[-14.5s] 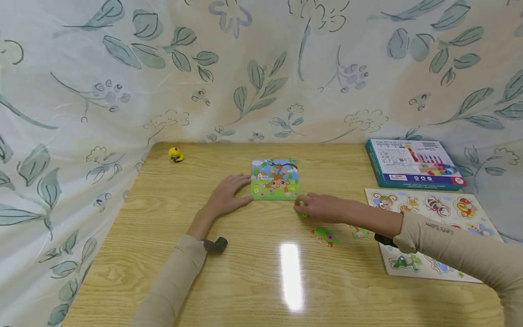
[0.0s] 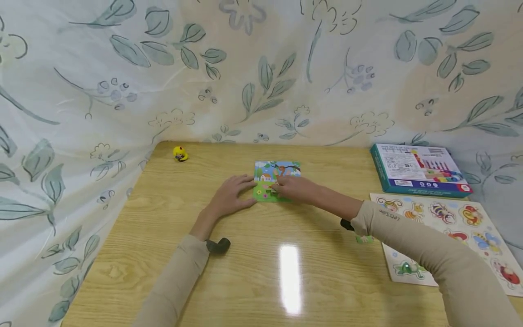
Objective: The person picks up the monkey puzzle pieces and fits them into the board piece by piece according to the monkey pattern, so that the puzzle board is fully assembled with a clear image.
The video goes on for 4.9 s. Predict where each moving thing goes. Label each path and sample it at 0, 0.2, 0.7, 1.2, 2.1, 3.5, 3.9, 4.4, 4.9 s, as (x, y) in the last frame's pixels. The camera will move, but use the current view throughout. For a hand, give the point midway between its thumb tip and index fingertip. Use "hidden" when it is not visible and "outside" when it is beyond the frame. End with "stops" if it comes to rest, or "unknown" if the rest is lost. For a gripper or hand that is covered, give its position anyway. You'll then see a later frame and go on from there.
green puzzle piece with monkey ear and yellow flower: (364, 238) (364, 238) (364, 238) (364, 238) (363, 230) (362, 229) (362, 228) (313, 196) (295, 192)
right hand: (279, 194) (279, 193) (277, 192) (346, 210) (363, 230) (362, 231) (362, 231) (315, 202) (294, 195)

